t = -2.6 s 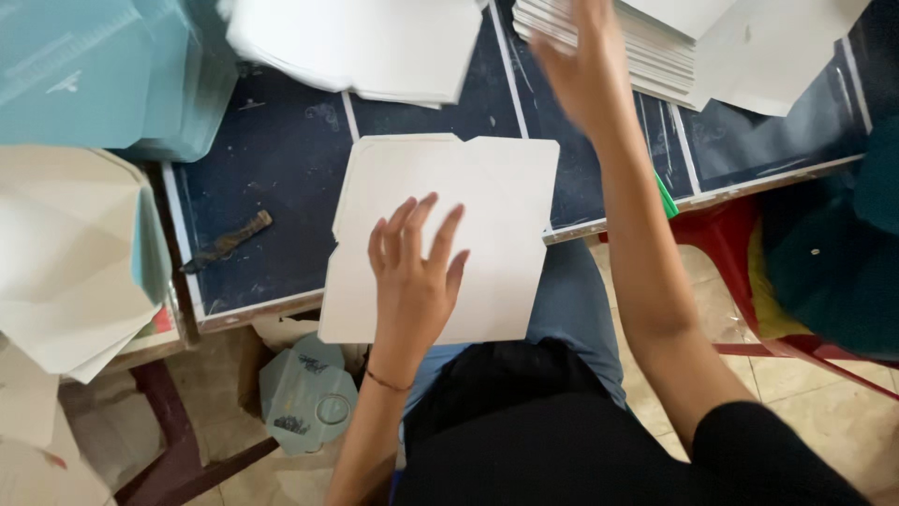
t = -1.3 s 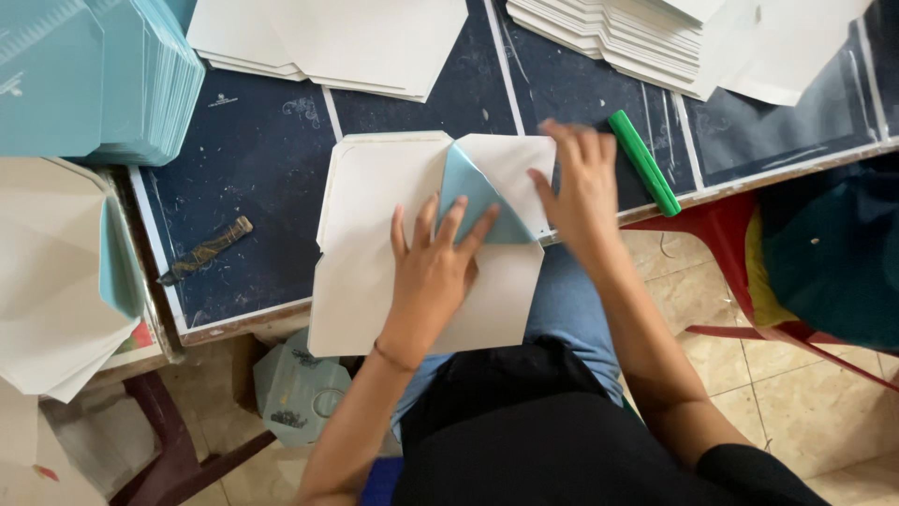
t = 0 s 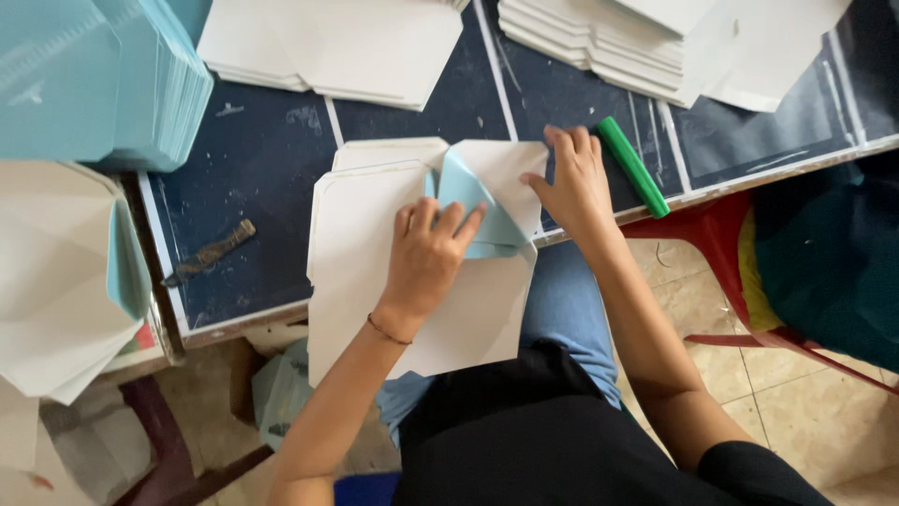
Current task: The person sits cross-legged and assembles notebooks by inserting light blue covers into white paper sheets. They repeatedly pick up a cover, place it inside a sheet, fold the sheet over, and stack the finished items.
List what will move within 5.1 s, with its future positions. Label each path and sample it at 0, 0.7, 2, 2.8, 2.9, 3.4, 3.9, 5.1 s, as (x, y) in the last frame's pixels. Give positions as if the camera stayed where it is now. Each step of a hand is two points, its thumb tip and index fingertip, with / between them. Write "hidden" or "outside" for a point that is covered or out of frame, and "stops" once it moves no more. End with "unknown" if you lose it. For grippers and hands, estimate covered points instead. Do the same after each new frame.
bunch of white and blue envelope blanks: (419, 267) (405, 286) (397, 287) (409, 284) (423, 273) (424, 232) (331, 51) (331, 51)
left hand: (459, 234)/(485, 220) (442, 269)/(453, 250) (457, 253)/(460, 258) (464, 241)/(468, 232) (479, 217)/(490, 206) (393, 251)/(381, 254) (466, 267)/(456, 232) (482, 274)/(473, 218)
right hand: (526, 193)/(548, 146) (462, 229)/(477, 208) (519, 200)/(529, 167) (502, 228)/(498, 176) (503, 267)/(506, 200) (526, 200)/(532, 191) unknown

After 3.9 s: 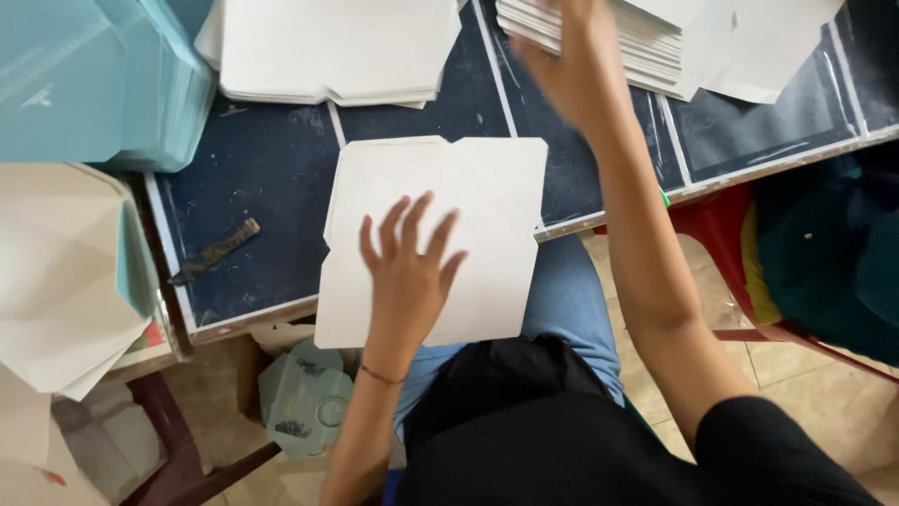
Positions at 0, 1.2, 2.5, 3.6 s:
left hand: (465, 257)/(455, 222) (481, 264)/(472, 208) (459, 263)/(470, 219) (450, 257)/(439, 247)

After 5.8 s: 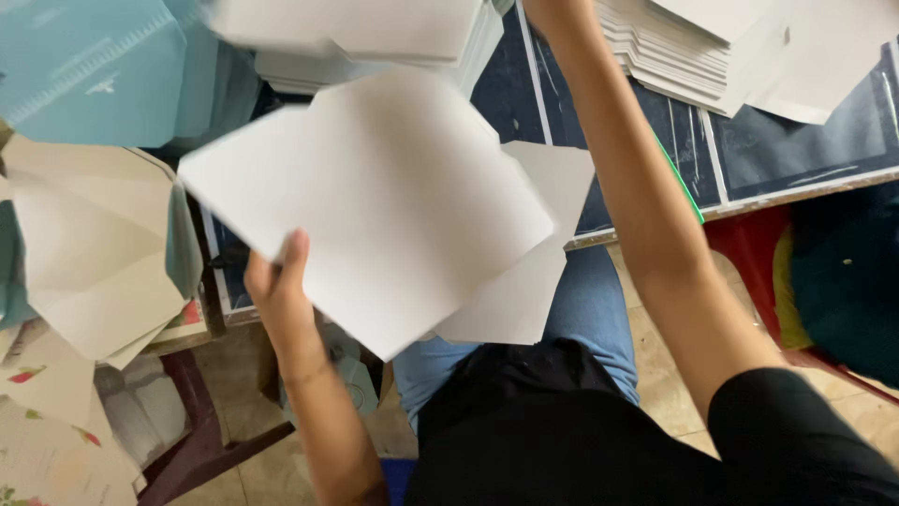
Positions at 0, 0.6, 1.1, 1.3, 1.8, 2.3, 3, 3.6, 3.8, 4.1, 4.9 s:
stack of white envelope blanks: (513, 281) (513, 281) (513, 281) (513, 281) (513, 281) (465, 267) (469, 255) (463, 234) (482, 230) (468, 216) (526, 233)
bunch of white and blue envelope blanks: (351, 25) (363, 73) (363, 73) (363, 73) (363, 73) hidden hidden hidden hidden hidden hidden
single white envelope blank: (372, 211) (457, 256) (476, 285) (471, 286) (474, 288) (353, 73) (354, 58) stops
left hand: (311, 232)/(292, 219) (354, 338)/(295, 335) (502, 287)/(495, 239) (501, 290)/(457, 229) (378, 272)/(324, 243) (374, 290)/(333, 275) (387, 293)/(368, 307) (403, 247)/(353, 221) (430, 256)/(383, 217) (387, 257)/(357, 230) (383, 268)/(343, 221)
right hand: (542, 5)/(538, 38) (555, 198)/(569, 163) (519, 217)/(521, 195) (470, 280)/(480, 216) (569, 241)/(576, 231) (542, 9)/(558, 21) (561, 272)/(547, 277) (570, 267)/(546, 274) (560, 264)/(564, 257) (631, 257)/(645, 247) (578, 246)/(629, 143)

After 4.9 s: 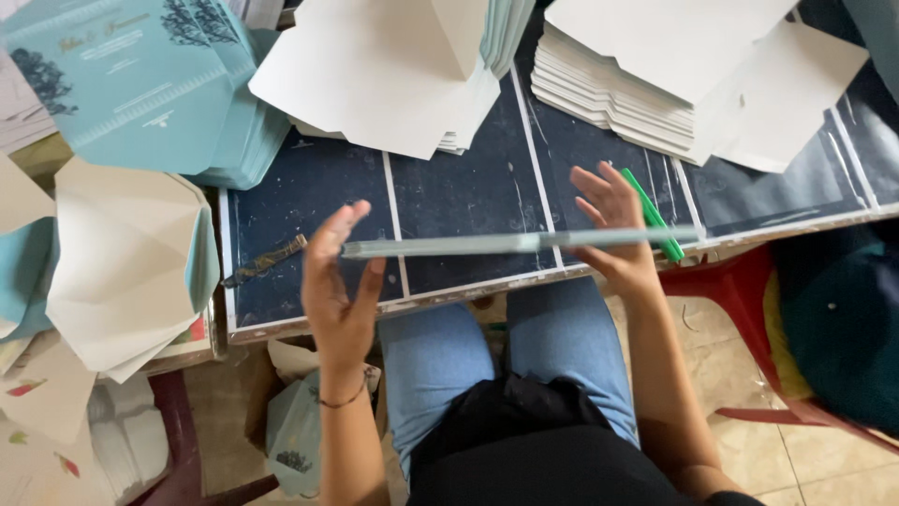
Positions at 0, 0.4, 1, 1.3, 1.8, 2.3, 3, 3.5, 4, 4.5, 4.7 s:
stack of white envelope blanks: (513, 245) (512, 211) (477, 251) (477, 258) (475, 261) (476, 261) (478, 260) (480, 255) (481, 261) (499, 244) (510, 222)
left hand: (384, 265)/(352, 221) (398, 246)/(352, 211) (405, 272)/(358, 232) (491, 313)/(488, 278) (419, 265)/(377, 239) (413, 248)/(377, 231) (405, 243)/(391, 233) (407, 242)/(393, 231) (409, 242)/(392, 232) (399, 245)/(394, 237) (362, 265)/(326, 235)
right hand: (561, 263)/(602, 174) (568, 225)/(600, 181) (555, 263)/(559, 259) (547, 270)/(561, 275) (560, 235)/(584, 179) (552, 229)/(577, 175) (541, 214)/(546, 193) (523, 114)/(489, 176) (544, 164)/(476, 191) (615, 272)/(615, 244) (659, 287)/(671, 204)

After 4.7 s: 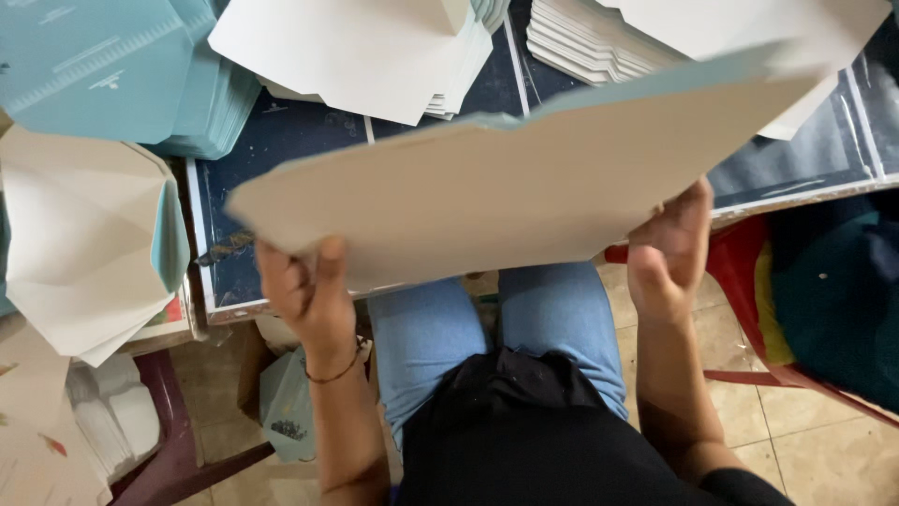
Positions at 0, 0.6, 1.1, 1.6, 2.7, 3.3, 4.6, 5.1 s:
stack of white envelope blanks: (506, 190) (543, 211) (521, 183) (466, 209) (454, 223) (457, 223) (446, 228) (447, 239)
left hand: (344, 240)/(301, 206) (402, 238)/(362, 189) (384, 223)/(343, 191) (345, 232)/(343, 224) (488, 274)/(482, 241) (488, 271)/(492, 217) (490, 249)/(492, 202) (491, 210)/(490, 215)
right hand: (663, 261)/(680, 170) (633, 211)/(658, 139) (628, 186)/(625, 142) (574, 201)/(576, 185) (543, 179)/(548, 166) (501, 211)/(502, 185) (496, 191)/(499, 173) (547, 185)/(580, 145)

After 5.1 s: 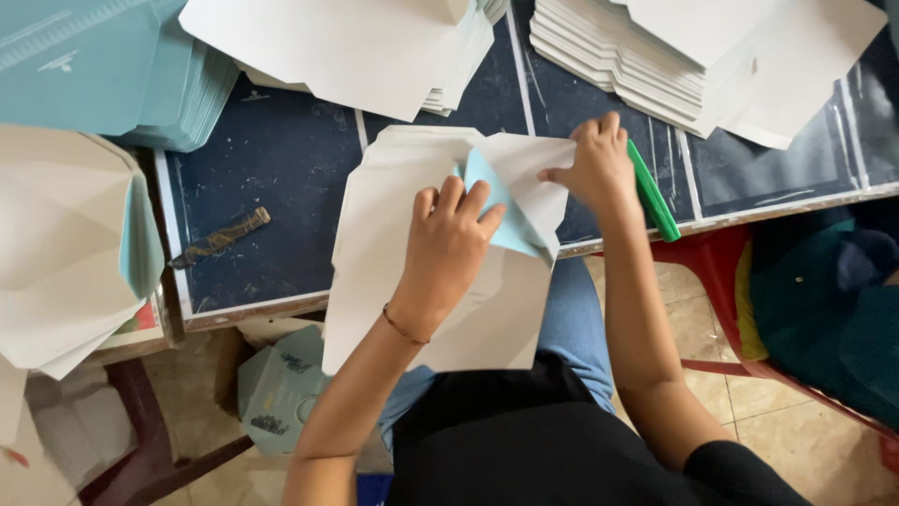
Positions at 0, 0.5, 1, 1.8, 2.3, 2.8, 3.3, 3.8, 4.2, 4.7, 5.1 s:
stack of white envelope blanks: (444, 246) (432, 257) (435, 257) (366, 4) (368, 17) hidden hidden hidden hidden hidden hidden
thick pile of creased envelope blanks: (358, 56) (358, 56) (358, 56) (358, 56) (334, 28) (482, 155) (556, 217) (554, 211) (570, 264) (557, 264) (551, 275)
left hand: (493, 221)/(492, 227) (467, 254)/(487, 237) (471, 229)/(483, 221) (325, 259)/(298, 235) (320, 268)/(328, 251) (385, 234)/(274, 130) (406, 256)/(359, 191) (452, 322)/(357, 198) (463, 322)/(346, 210) (449, 304)/(352, 208) (374, 254)/(341, 195)
right hand: (546, 191)/(580, 151) (499, 194)/(517, 184) (512, 256)/(543, 196) outside outside (652, 175)/(693, 102) (632, 181)/(671, 158) (602, 225)/(616, 184) (629, 238)/(667, 149) (617, 244)/(626, 179) (589, 235)/(611, 188)

